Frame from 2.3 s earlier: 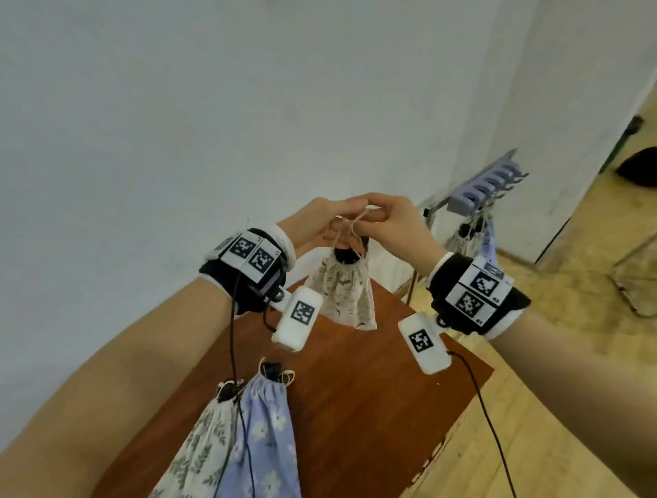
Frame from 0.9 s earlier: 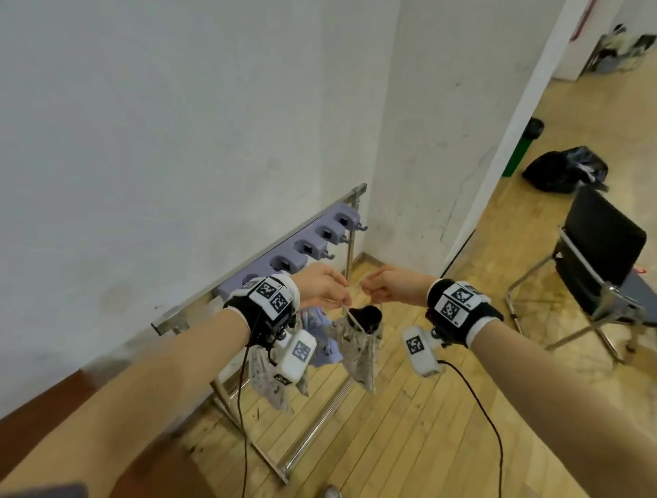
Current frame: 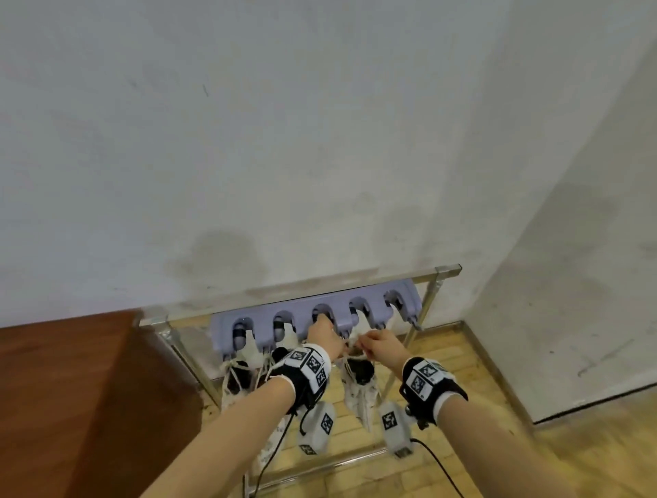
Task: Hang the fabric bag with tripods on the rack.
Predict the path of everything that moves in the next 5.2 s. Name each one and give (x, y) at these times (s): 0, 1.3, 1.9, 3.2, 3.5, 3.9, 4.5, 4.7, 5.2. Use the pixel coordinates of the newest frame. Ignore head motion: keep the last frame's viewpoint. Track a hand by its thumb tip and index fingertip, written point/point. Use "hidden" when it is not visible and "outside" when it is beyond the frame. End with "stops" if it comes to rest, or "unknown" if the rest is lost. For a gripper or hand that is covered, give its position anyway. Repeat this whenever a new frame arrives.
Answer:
cream speckled drawstring bag: (359, 390) (345, 389) stops
left hand: (331, 335)/(332, 330) (224, 329)/(224, 326) outside outside outside outside outside unknown
right hand: (360, 339)/(360, 350) (358, 352)/(356, 347) outside outside outside outside outside outside outside

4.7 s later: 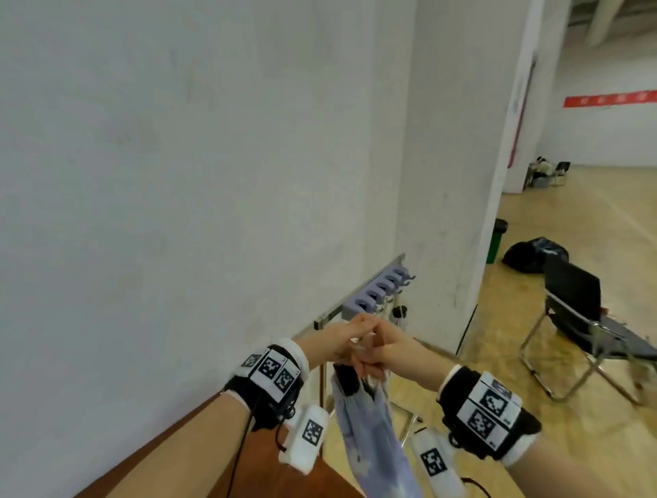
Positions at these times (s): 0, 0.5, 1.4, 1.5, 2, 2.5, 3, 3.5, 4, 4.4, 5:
lavender floral drawstring bag: (370, 436) (498, 395) (423, 319) (415, 318) (407, 321) (407, 320) (410, 332) stops
left hand: (381, 315)/(384, 340) (516, 305)/(507, 332) (424, 286)/(420, 279) (414, 285)/(409, 279) (398, 284)/(395, 282) (397, 284)/(400, 278) (399, 290)/(403, 287) (394, 363)/(396, 359) (259, 452)/(258, 434) outside outside
right hand: (356, 350)/(349, 338) (503, 338)/(482, 321) (428, 282)/(429, 288) (421, 281)/(420, 287) (404, 284)/(409, 284) (412, 285)/(407, 288) (446, 293)/(440, 293) (453, 353)/(447, 350) (339, 424)/(330, 423) outside outside

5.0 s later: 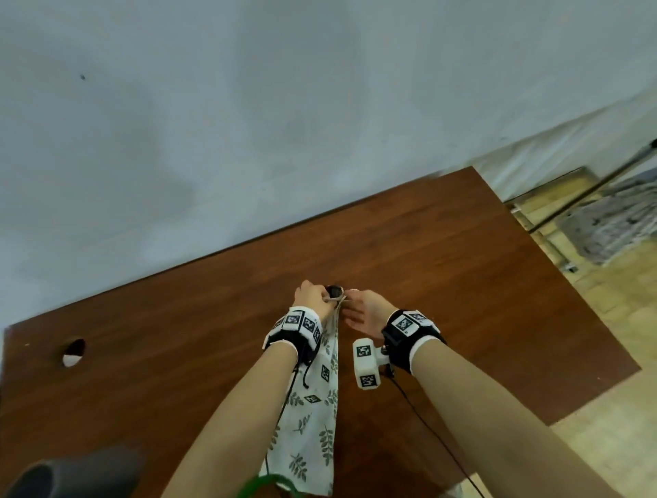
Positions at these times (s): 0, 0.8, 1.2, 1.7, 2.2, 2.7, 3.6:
white leaf-print drawstring bag: (311, 406) (394, 332) outside outside outside outside outside
left hand: (332, 298)/(327, 302) (474, 245)/(485, 226) outside outside outside outside outside
right hand: (348, 295)/(341, 296) (471, 260)/(457, 247) outside outside outside outside outside

